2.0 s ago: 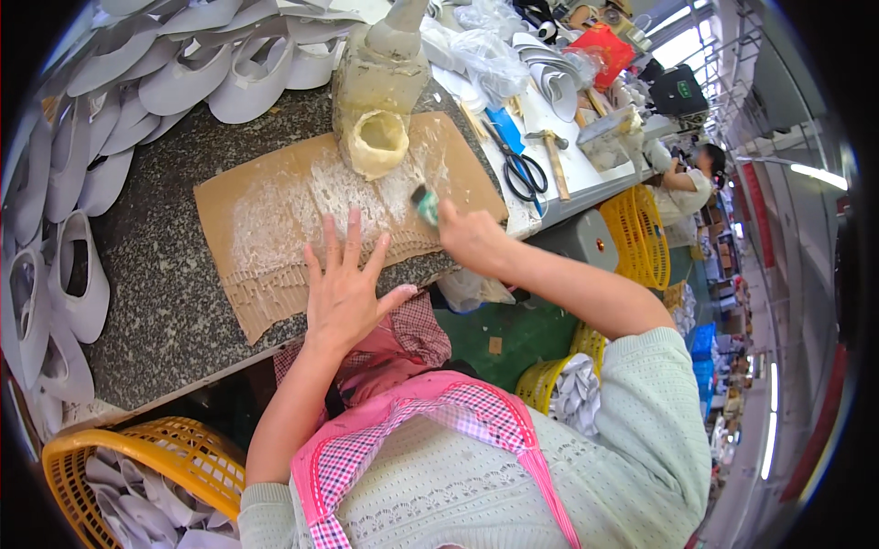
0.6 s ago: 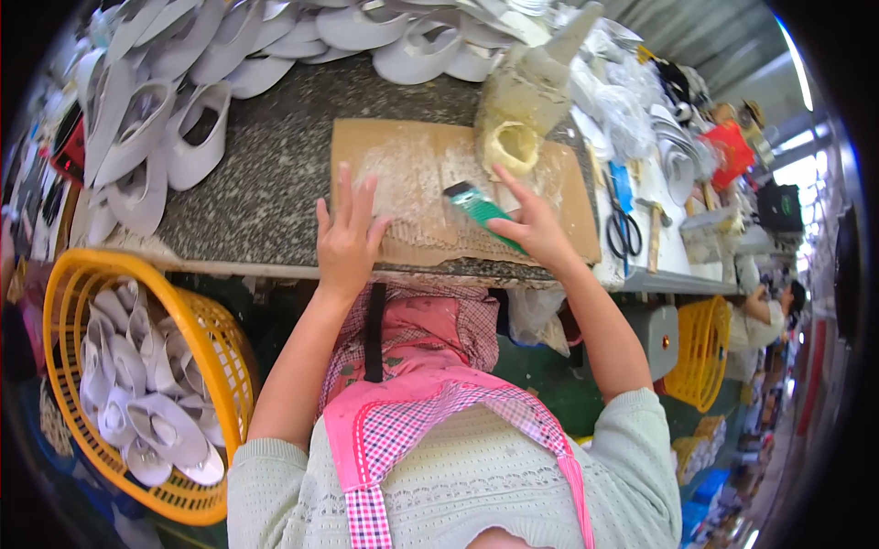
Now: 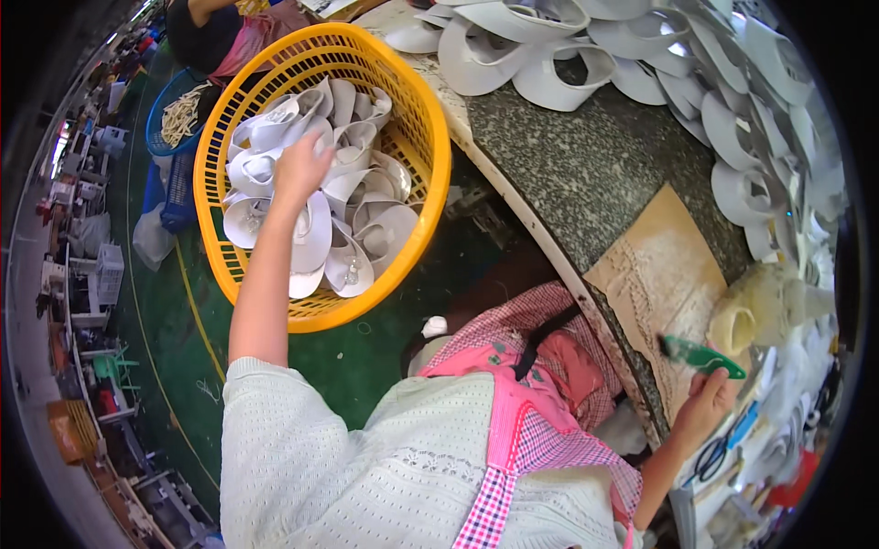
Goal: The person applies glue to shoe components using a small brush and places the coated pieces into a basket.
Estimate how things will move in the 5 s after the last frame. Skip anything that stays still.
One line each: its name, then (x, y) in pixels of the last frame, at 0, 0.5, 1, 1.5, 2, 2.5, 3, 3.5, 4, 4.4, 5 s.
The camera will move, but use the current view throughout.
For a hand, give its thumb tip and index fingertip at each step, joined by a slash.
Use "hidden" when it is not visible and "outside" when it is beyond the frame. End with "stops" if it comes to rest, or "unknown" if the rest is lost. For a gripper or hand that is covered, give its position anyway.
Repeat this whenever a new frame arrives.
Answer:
green glue brush: (702, 358) (697, 346) (750, 346) (718, 351) (715, 282) (762, 369) (723, 322) (717, 306) (755, 357) (754, 383) (728, 383)
white shoe upper: (309, 233) (313, 214) (686, 269) (672, 271) (673, 269) (711, 273) (662, 259) (690, 256) (698, 250) (721, 282) (679, 278)
left hand: (349, 150)/(339, 127) (295, 175)/(301, 162) (622, 207)/(641, 183) (621, 274)/(642, 272) (653, 286)/(660, 261) (672, 275)/(681, 253) (660, 286)/(653, 264) (681, 202)/(676, 233) (691, 251)/(681, 252) (705, 249)/(699, 234) (634, 305)/(652, 297)
right hand: (720, 368)/(711, 353) (718, 352)/(726, 336) (760, 350)/(764, 347) (722, 356)/(728, 347) (713, 295)/(715, 286) (757, 372)/(764, 365) (731, 332)/(736, 322) (704, 329)/(712, 321) (751, 360)/(757, 356) (750, 393)/(756, 388) (738, 395)/(743, 388)

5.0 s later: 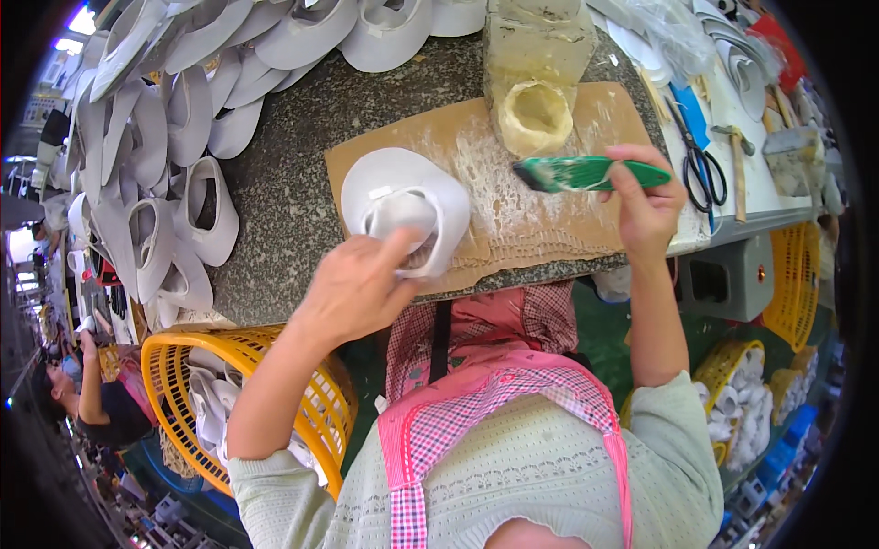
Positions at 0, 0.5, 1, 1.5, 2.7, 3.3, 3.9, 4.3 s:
green glue brush: (591, 174) (534, 181) (489, 166) (497, 177) (495, 246) (584, 109) (592, 170) (458, 223)
white shoe upper: (404, 213) (366, 222) (399, 213) (403, 211) (381, 204) (368, 189) (376, 179) (378, 178)
left hand: (409, 284)/(410, 259) (386, 206)/(370, 175) (276, 204)/(383, 158) (288, 195)/(395, 154) (340, 265)/(334, 255) (332, 257)/(324, 238) (313, 184)/(322, 161) (333, 170)/(344, 153)
right hand: (618, 163)/(615, 148) (563, 177)/(562, 157) (516, 185)/(515, 166) (505, 228)/(495, 221) (511, 245)/(498, 240) (559, 114)/(559, 101) (600, 168)/(597, 155) (479, 230)/(464, 226)

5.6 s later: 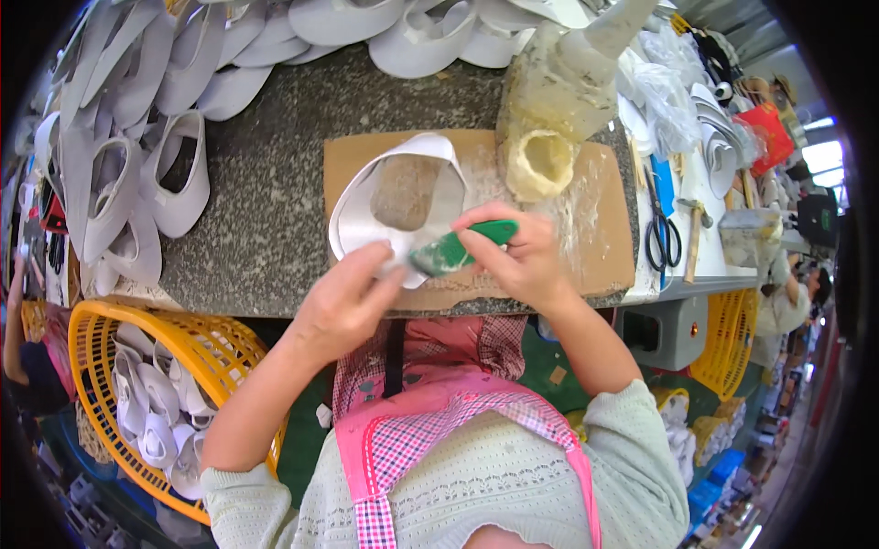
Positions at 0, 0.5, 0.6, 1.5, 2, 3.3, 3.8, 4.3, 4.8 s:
green glue brush: (460, 246) (388, 241) (407, 228) (503, 257) (503, 275) (554, 272) (547, 266) (567, 239) (550, 239)
white shoe upper: (398, 209) (394, 216) (391, 219) (389, 203) (113, 13) hidden hidden hidden hidden
white shoe upper: hidden hidden hidden hidden hidden hidden hidden (158, 449) (174, 386)
left hand: (383, 294)/(402, 271) (365, 300)/(374, 280) (365, 301)/(372, 282) (356, 268)/(360, 259) unknown
right hand: (479, 216)/(477, 207) (415, 246)/(399, 247) (415, 244)/(401, 243) (515, 244)/(505, 232) (523, 251)/(515, 247) (587, 261)/(583, 251) (584, 257)/(581, 242) (602, 236)/(592, 221) (587, 232)/(581, 217)

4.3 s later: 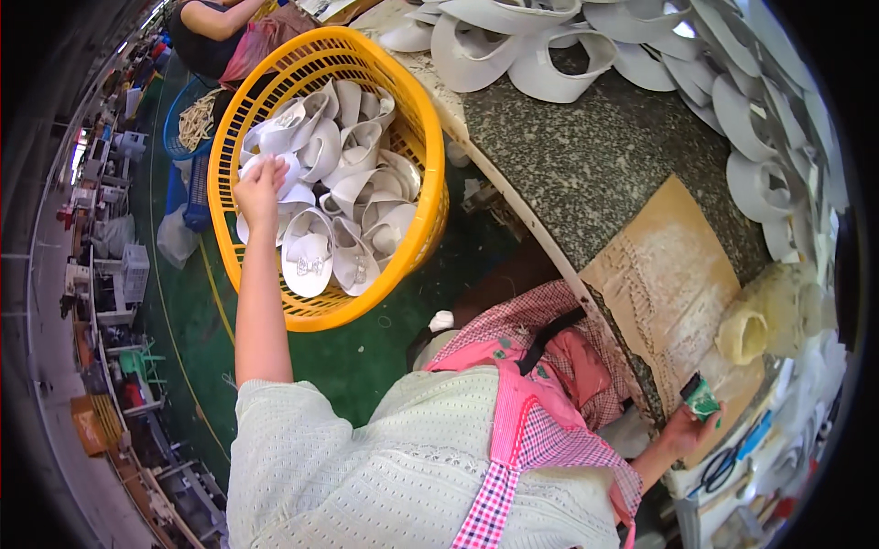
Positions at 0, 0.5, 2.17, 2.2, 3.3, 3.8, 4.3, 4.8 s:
green glue brush: (700, 398) (697, 387) (747, 367) (761, 369) (742, 292) (675, 358) (762, 402) (727, 345)
white shoe upper: (280, 178) (361, 160) (683, 279) (687, 277) (688, 248) (686, 236) (670, 222) (685, 283)
left hand: (285, 156)/(284, 149) (341, 144)/(346, 146) (655, 286)/(662, 276) (663, 278)/(670, 267) (684, 177)/(676, 190) (697, 165)/(680, 174) (644, 278)/(660, 261) (701, 199)/(698, 264)
right hand: (717, 420)/(722, 405) (717, 407)/(723, 394) (731, 375)/(738, 367) (750, 375)/(758, 368) (738, 309)/(748, 300) (691, 368)/(697, 363) (754, 412)/(762, 407) (722, 353)/(735, 349)

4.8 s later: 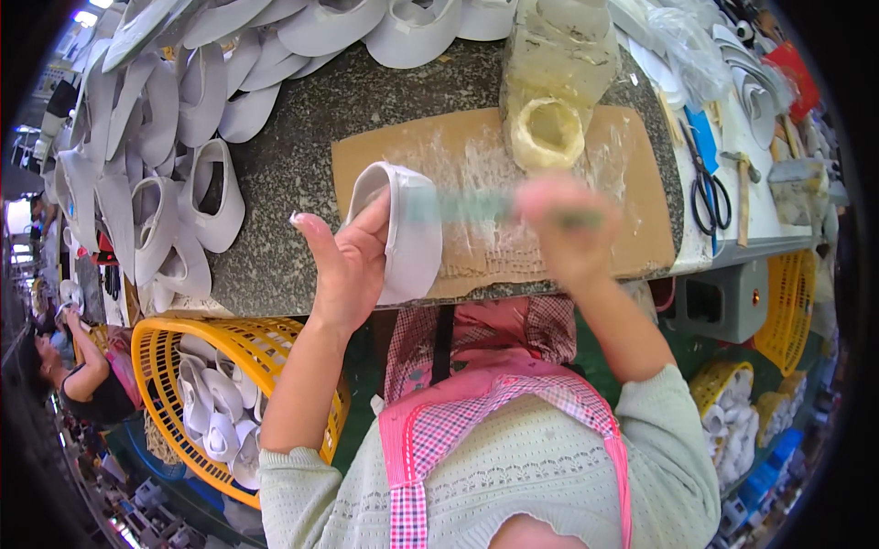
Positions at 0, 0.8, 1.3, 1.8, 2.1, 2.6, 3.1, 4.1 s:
green glue brush: (494, 207) (423, 303) (477, 236) (601, 151) (586, 186) (490, 240) (606, 182) (390, 208)
white shoe upper: (397, 232) (389, 232) (398, 223) (389, 194) (396, 183) (442, 180) (400, 201) (397, 233)
left hand: (284, 210)/(411, 181) (334, 292)/(330, 281) (348, 278)/(351, 265) (317, 215)/(321, 198) (318, 178)/(327, 160) (397, 197)/(417, 175) (454, 287)/(460, 262) (401, 317)/(404, 293)
right hand: (504, 216)/(505, 199) (448, 293)/(439, 286) (505, 241)/(494, 233) (632, 140)/(629, 128) (601, 184)/(598, 169) (515, 248)/(508, 239) (627, 156)/(622, 147) (408, 242)/(388, 235)

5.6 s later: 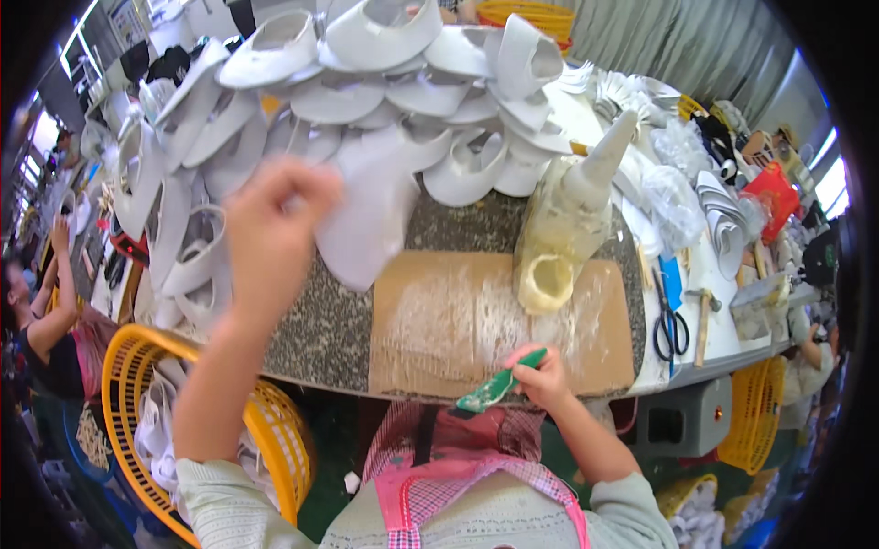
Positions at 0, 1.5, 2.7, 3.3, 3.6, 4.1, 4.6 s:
green glue brush: (497, 386) (485, 379) (614, 295) (495, 297) (537, 328) (617, 298) (473, 373)
white shoe upper: hidden hidden (439, 335) (446, 334) (434, 333) (416, 308) (404, 313)
left hand: (330, 185)/(332, 179) (246, 399)/(236, 398) (419, 384)/(410, 362) (437, 391)/(434, 365) (423, 376)/(430, 357) (436, 337)/(429, 320) (357, 305)/(402, 303)
right hand: (513, 369)/(508, 363) (504, 364)/(503, 352) (621, 295)/(621, 287) (503, 311)/(499, 300) (558, 328)/(555, 318) (627, 307)/(627, 299) (486, 368)/(481, 363)

